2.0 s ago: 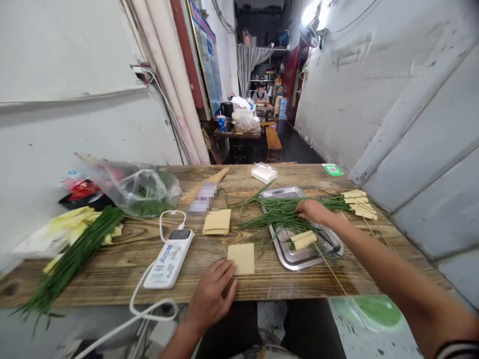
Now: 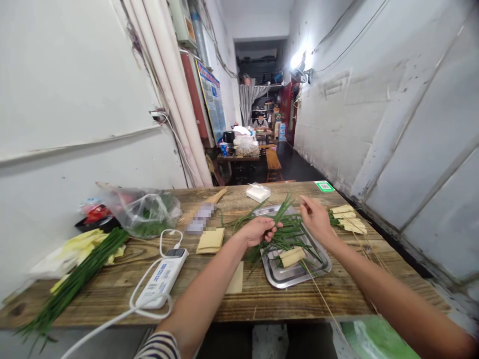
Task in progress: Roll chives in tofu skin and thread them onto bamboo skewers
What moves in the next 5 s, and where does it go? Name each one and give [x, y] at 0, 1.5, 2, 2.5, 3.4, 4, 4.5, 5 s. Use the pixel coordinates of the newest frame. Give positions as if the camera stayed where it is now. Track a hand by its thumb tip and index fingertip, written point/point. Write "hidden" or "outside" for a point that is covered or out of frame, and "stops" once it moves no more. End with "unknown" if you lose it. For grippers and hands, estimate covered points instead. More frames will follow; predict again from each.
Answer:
small bunch of green chives: [274, 225] [272, 254] [269, 247] [270, 251] [269, 253] [268, 254] [254, 238] [257, 251]
right hand: [299, 206]/[295, 199] [277, 252]/[265, 248] [297, 216]/[291, 202] [290, 208]/[287, 213] [277, 226]/[283, 230] [278, 227]/[282, 229] [282, 216]/[286, 217] [278, 218]/[268, 204]

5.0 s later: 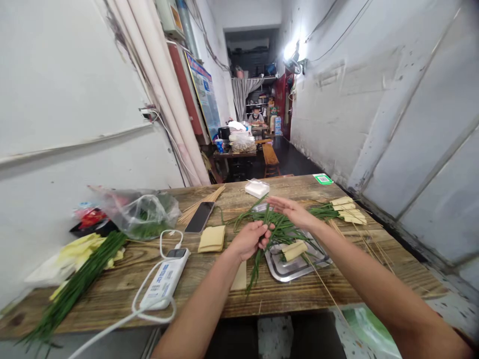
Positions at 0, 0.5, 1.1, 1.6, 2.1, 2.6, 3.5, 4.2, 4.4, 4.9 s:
small bunch of green chives: [260, 247] [261, 249] [264, 247] [264, 247] [263, 256] [262, 264] [273, 244] [275, 238] [275, 239] [261, 265]
left hand: [273, 225]/[273, 228] [275, 224]/[277, 230] [280, 228]/[279, 234] [281, 229]/[281, 234] [279, 226]/[281, 232] [287, 234]/[277, 239] [281, 239]/[274, 250] [277, 227]/[277, 241] [277, 228]/[280, 241] [276, 241]/[274, 252]
right hand: [280, 213]/[269, 199] [279, 218]/[270, 207] [276, 221]/[280, 223] [277, 221]/[280, 222] [290, 225]/[273, 207] [279, 235]/[278, 235] [285, 239]/[285, 243] [278, 226]/[281, 227] [278, 228]/[279, 226] [278, 241]/[275, 233]

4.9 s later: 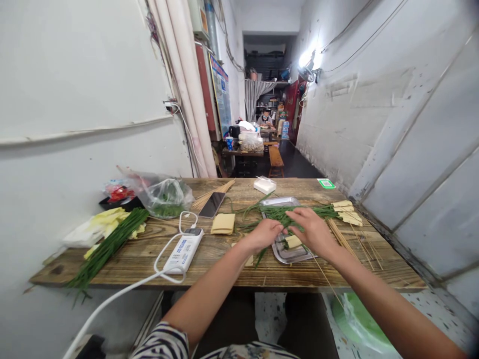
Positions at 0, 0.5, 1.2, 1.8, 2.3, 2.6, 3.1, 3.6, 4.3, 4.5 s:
small bunch of green chives: [269, 244] [279, 239] [277, 236] [257, 234] hidden hidden hidden hidden hidden hidden
tofu skin sheet: [248, 260] [248, 260] [248, 260] [248, 260] [238, 247] [240, 245] [241, 248] stops
left hand: [284, 226]/[281, 235] [282, 238]/[277, 246] [272, 226]/[273, 239] [259, 223]/[261, 234] [244, 255]/[240, 266] [240, 251]/[243, 253] [238, 259]/[242, 262] [239, 268]/[241, 260] [237, 259]/[240, 261] [237, 260]/[240, 264]
right hand: [286, 225]/[283, 219] [286, 235]/[289, 238] [284, 230]/[281, 234] [258, 238]/[254, 235] [243, 259]/[239, 259] [246, 255]/[239, 254] [246, 260]/[242, 261] [246, 265]/[245, 266] [247, 261]/[244, 262] [246, 260]/[245, 267]

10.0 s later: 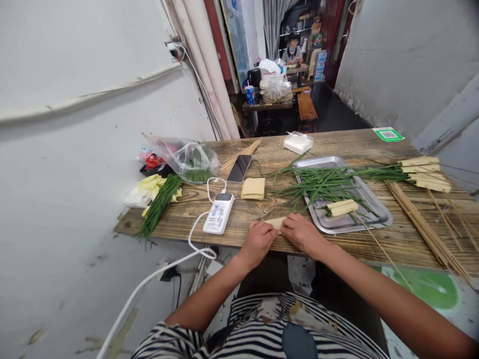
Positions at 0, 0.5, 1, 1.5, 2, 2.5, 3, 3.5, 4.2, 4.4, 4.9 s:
bamboo skewer with tofu chive rolls: [345, 208] [345, 208] [345, 208] [345, 208] [345, 208] [345, 208] [345, 208] [345, 208] [346, 209] [351, 212] [362, 212]
left hand: [279, 234]/[279, 234] [278, 232]/[278, 233] [276, 231]/[278, 233] [275, 234]/[278, 231] [276, 238]/[278, 228] [279, 238]/[276, 223] [282, 233]/[274, 216] [281, 240]/[276, 220] [279, 231]/[279, 216] stops
right hand: [281, 233]/[285, 236] [280, 231]/[285, 235] [281, 230]/[282, 233] [281, 233]/[279, 232] [282, 238]/[277, 228] [283, 241]/[276, 226] [281, 237]/[275, 219] [281, 233]/[274, 217] [380, 249]/[375, 235] [392, 252]/[384, 237] [423, 281]/[416, 252]

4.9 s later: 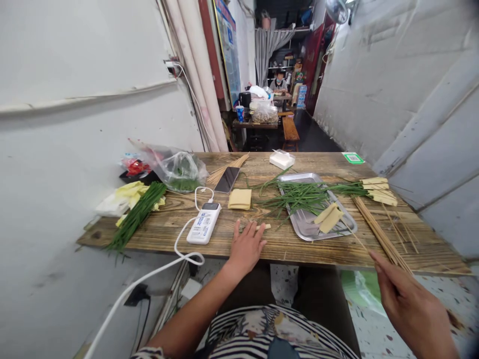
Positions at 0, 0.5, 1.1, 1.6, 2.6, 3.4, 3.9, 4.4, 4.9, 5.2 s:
bamboo skewer with tofu chive rolls: [332, 219] [281, 245] [274, 247] [271, 248] [270, 246] [269, 245] [267, 242] [266, 236] stops
left hand: [265, 240]/[266, 225] [255, 237]/[265, 225] [254, 236]/[264, 224] [255, 234]/[264, 224] [257, 231]/[265, 225] [257, 231]/[265, 225] [256, 231]/[266, 225] [257, 231]/[266, 226] [263, 237]/[263, 225] [265, 242]/[264, 223]
right hand: [376, 274]/[370, 250] [316, 282]/[308, 273] [297, 273]/[287, 259] [293, 273]/[282, 259] [291, 270]/[282, 258] [288, 268]/[280, 258] [285, 268]/[276, 255] [280, 257]/[274, 247] [279, 254]/[273, 243] [282, 259]/[275, 246]

